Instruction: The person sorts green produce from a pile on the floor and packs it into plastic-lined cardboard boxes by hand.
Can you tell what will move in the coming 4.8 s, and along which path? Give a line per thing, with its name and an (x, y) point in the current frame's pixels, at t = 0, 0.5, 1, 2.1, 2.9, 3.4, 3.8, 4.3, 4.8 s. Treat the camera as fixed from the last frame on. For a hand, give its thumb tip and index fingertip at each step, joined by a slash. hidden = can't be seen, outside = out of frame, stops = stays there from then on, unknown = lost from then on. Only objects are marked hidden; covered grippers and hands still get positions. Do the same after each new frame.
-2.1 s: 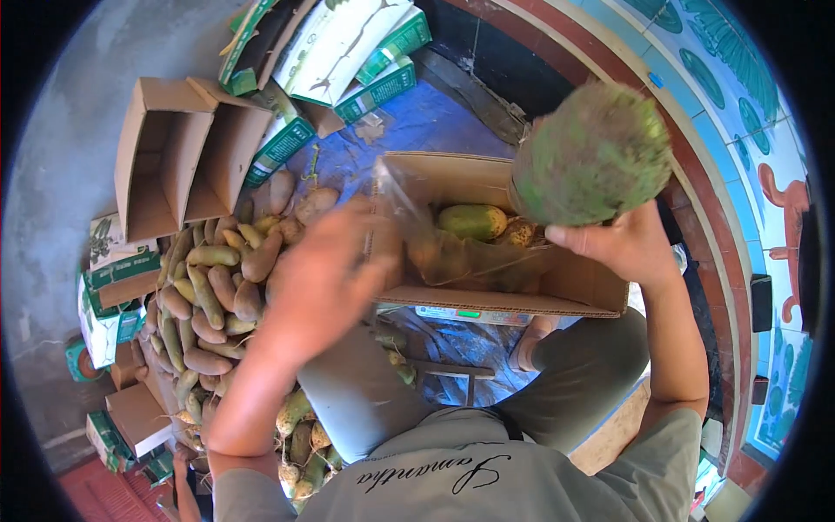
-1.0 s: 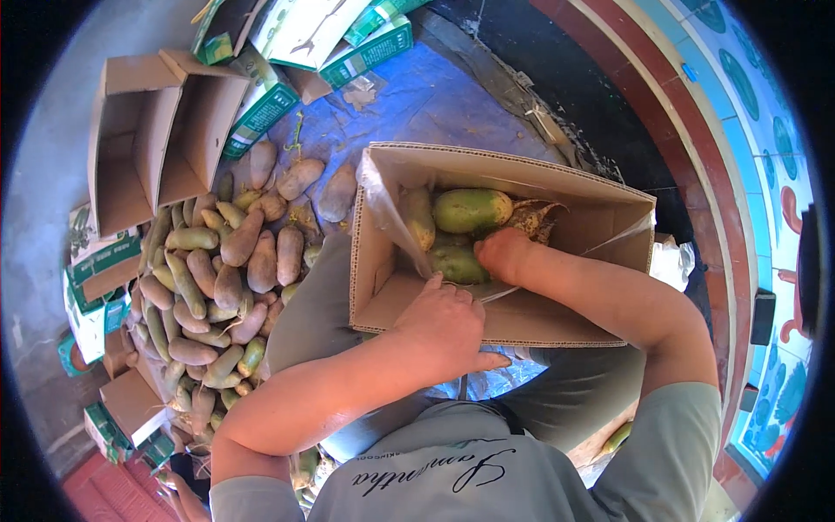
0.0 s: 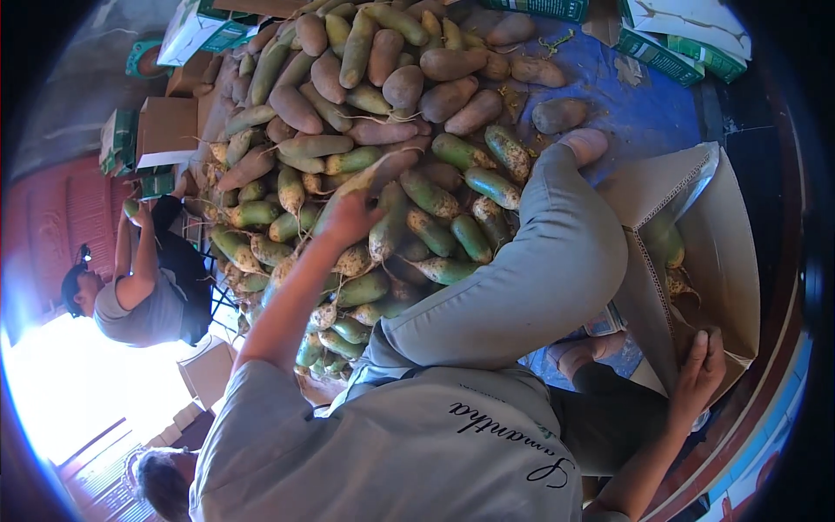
open brown cardboard box: (678, 268) (686, 265) (734, 289) (706, 287) (681, 281) (676, 278) (681, 276) (686, 277) (677, 272)
thick dusty green radish: (388, 222) (389, 198) (452, 58) (769, 335) (663, 270) (647, 265) (650, 269) (667, 276) (667, 276)
left hand: (392, 208)/(377, 194) (404, 220)/(371, 193) (428, 62)/(389, 30) (673, 298)/(690, 254) (631, 367)/(633, 304) (632, 369)/(631, 310) (641, 367)/(633, 317) (577, 145)/(569, 114) (390, 235)/(388, 219)
right hand: (705, 333)/(700, 337) (690, 313)/(689, 317) (573, 158)/(596, 79) (747, 386)/(791, 343) (668, 313)/(689, 267) (653, 298)/(666, 259) (659, 301)/(670, 270) (696, 309)/(707, 289) (694, 352)/(697, 342)

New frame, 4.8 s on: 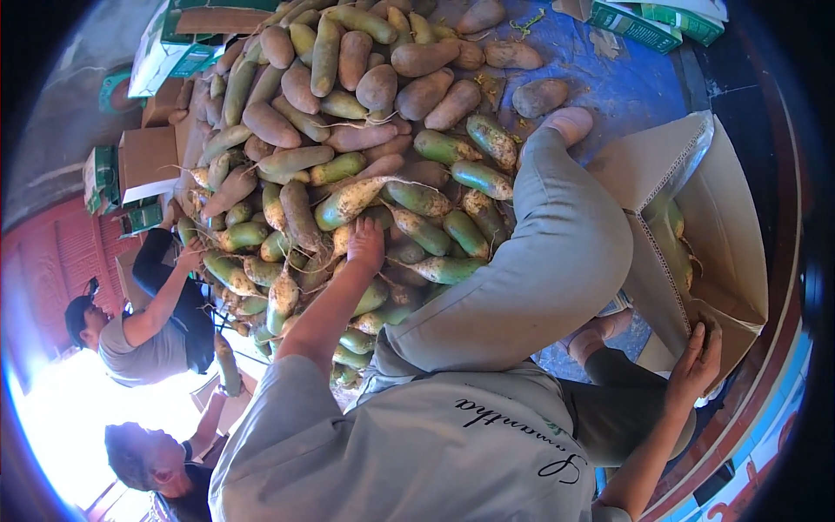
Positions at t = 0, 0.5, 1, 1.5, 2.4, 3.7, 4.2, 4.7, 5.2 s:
open brown cardboard box: (681, 248) (684, 246) (717, 259) (717, 259) (717, 259) (703, 259) (702, 257) (698, 256) (693, 258)
clear plastic liner bag: (669, 228) (669, 228) (669, 228) (669, 228) (669, 228) (680, 245) stops
thick dusty green radish: (669, 254) (669, 254) (669, 254) (669, 254) (669, 254) (669, 254) (669, 254) (669, 254) (646, 248)
curved green radish with long root: (347, 204) (352, 192) (380, 128) (471, 142) (753, 154) (698, 227) (687, 215) (692, 222) (685, 213)
left hand: (384, 240)/(379, 224) (358, 214)/(339, 184) (367, 87)/(410, 99) (496, 76)/(515, 97) (640, 48)/(651, 51) (647, 284)/(630, 243) (649, 284)/(632, 245) stops
right hand: (705, 328)/(707, 317) (704, 328)/(706, 313) (701, 272)/(714, 251) (555, 122)/(539, 85) (759, 246)/(783, 221) (693, 271)/(711, 247) (689, 246)/(692, 223) (696, 265)/(703, 249) (649, 292)/(669, 268)

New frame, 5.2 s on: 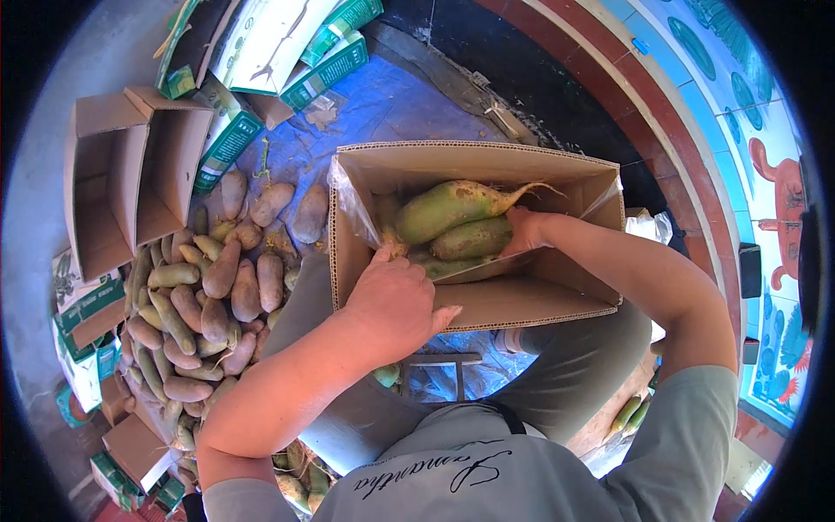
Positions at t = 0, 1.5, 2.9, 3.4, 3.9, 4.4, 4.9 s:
open brown cardboard box: (474, 238) (474, 234) (477, 228) (477, 228) (477, 228) (475, 216) (478, 210)
clear plastic liner bag: (463, 239) (459, 240) (456, 215) stops
thick dusty green radish: (472, 239) (437, 255) stops
left hand: (450, 312)/(419, 296) (441, 300)/(411, 294) (393, 250)/(386, 218) (246, 377)/(244, 368) (291, 392)/(284, 389) (327, 411)/(320, 413) (325, 400)/(316, 398)
right hand: (509, 263)/(514, 220) (472, 262)/(484, 245) (604, 245)/(601, 233) (683, 235)/(662, 233) (660, 229)/(642, 223) (606, 246)/(599, 235) (612, 245)/(611, 232)

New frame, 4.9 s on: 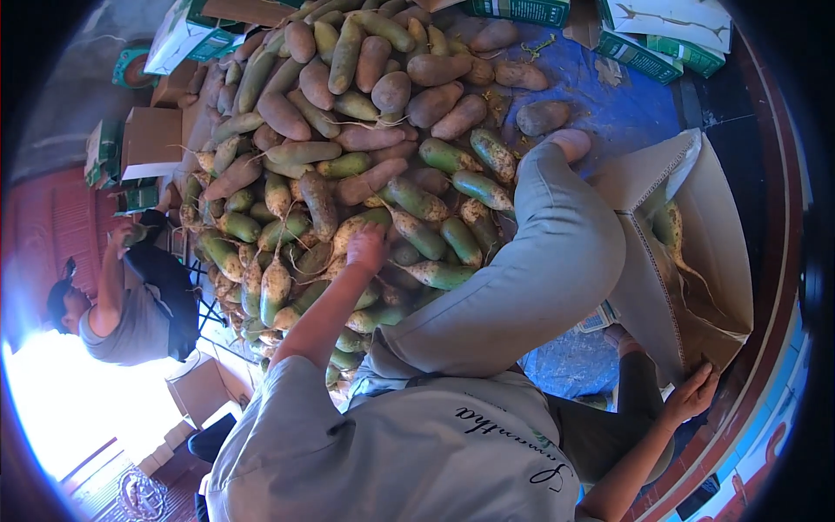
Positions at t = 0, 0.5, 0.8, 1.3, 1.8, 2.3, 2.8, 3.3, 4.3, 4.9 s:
clear plastic liner bag: (672, 228) (672, 228) (672, 228) (672, 228) (672, 228) (672, 228) (662, 257) (653, 250) stops
smooth bright green radish: (441, 275) (441, 275) (457, 272) (435, 235) (347, 106) hidden (758, 373) (691, 298) (673, 302) (692, 307)
left hand: (390, 243)/(384, 234) (424, 264)/(423, 252) (448, 288)/(456, 271) (448, 253)/(444, 230) (345, 118)/(391, 76) (662, 17)/(722, 92) (684, 282)/(686, 257) (650, 317)/(619, 295) (650, 332)/(626, 307) (640, 336)/(621, 313)
right hand: (709, 367)/(711, 360) (720, 370)/(722, 361) (721, 372)/(720, 365) (716, 365)/(716, 361) (718, 321)/(717, 309) (664, 318)/(748, 259) (729, 406)/(764, 378) (698, 318)/(700, 289) (679, 318)/(681, 299) (713, 329)/(714, 303)

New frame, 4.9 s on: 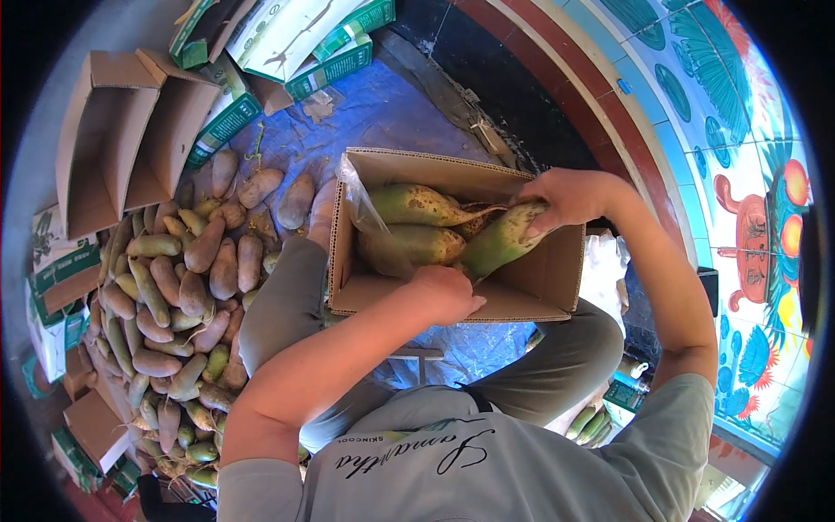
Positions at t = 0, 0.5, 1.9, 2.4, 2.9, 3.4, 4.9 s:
open brown cardboard box: (457, 235) (457, 236) (463, 222) (467, 248) (467, 248) (470, 224) (467, 227)
clear plastic liner bag: (431, 239) (437, 241) (444, 231) (461, 255) (461, 255) (442, 219) (473, 232)
smooth bright green radish: (504, 240) (469, 261) (483, 259) (489, 257) stops
left hand: (481, 305)/(455, 300) (483, 303)/(452, 304) (465, 276)/(440, 268) (286, 245)/(293, 215) (322, 196)/(308, 180) (335, 220)/(322, 181) (475, 190)/(470, 196)
right hand: (536, 237)/(523, 212) (489, 260)/(484, 244) (494, 241)/(494, 230) (561, 343)/(555, 345) (463, 360)/(460, 346) (388, 155)/(391, 158) (555, 233)/(565, 216)

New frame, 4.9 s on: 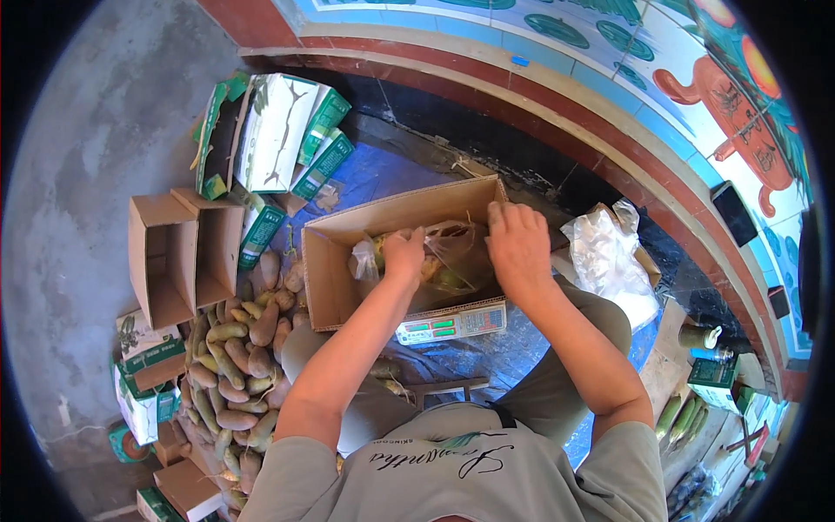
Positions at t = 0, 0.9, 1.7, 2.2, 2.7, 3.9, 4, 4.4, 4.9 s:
clear plastic liner bag: (428, 261) (405, 273) (395, 271) (396, 273) (397, 273) (415, 272) (413, 273) (407, 273) (401, 267)
left hand: (428, 226)/(430, 232) (359, 247)/(361, 253) (344, 256)/(351, 261) (351, 253)/(359, 253) (360, 251)/(366, 248) (360, 242)/(365, 242) (359, 243)/(365, 243) (375, 245)/(386, 242) (399, 258)/(415, 246)
right hand: (497, 234)/(499, 213) (440, 245)/(432, 249) (421, 261)/(436, 241) (416, 264)/(430, 232) (412, 265)/(435, 245) (486, 220)/(491, 212) (472, 227)/(478, 221) (437, 236)/(435, 240) (424, 245)/(413, 246)

